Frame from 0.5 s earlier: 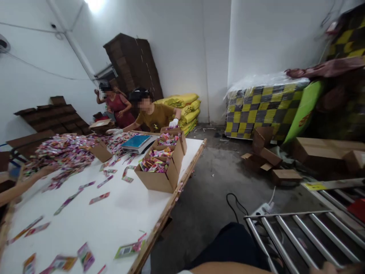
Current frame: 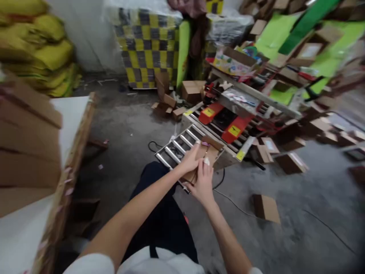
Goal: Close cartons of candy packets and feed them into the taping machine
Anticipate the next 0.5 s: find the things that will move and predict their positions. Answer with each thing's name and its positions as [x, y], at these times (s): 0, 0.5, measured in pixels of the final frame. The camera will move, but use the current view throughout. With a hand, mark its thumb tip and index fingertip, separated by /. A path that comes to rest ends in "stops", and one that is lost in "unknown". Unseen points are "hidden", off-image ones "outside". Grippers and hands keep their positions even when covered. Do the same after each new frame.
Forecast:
left hand: [204, 158]/[201, 142] [210, 154]/[206, 139]

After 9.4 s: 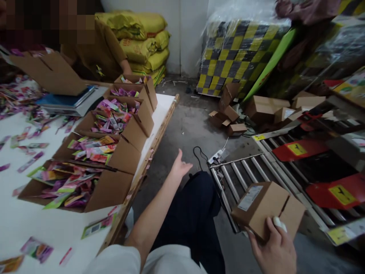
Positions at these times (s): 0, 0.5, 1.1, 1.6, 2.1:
brown carton of candy packets: [269, 211] [291, 198] [307, 183] [332, 169] hidden
left hand: [182, 149]/[185, 158] [182, 175]/[182, 173] [186, 176]/[187, 173] unknown
right hand: [251, 230]/[272, 218] [270, 201]/[284, 196] [286, 189]/[294, 181] [276, 174]/[289, 164] [221, 194]/[217, 188]

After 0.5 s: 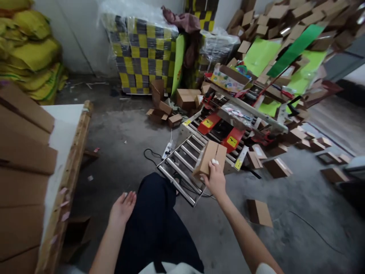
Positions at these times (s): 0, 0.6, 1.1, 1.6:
brown carton of candy packets: [210, 161] [215, 146] [222, 131] hidden
left hand: [127, 195]/[127, 193] [135, 193]/[135, 189] unknown
right hand: [203, 171]/[208, 161] [209, 155]/[210, 148] [201, 148]/[205, 138] [167, 190]/[163, 188]

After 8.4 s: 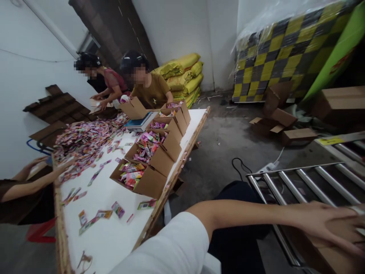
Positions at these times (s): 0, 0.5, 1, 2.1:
brown carton of candy packets: hidden [323, 232] outside outside

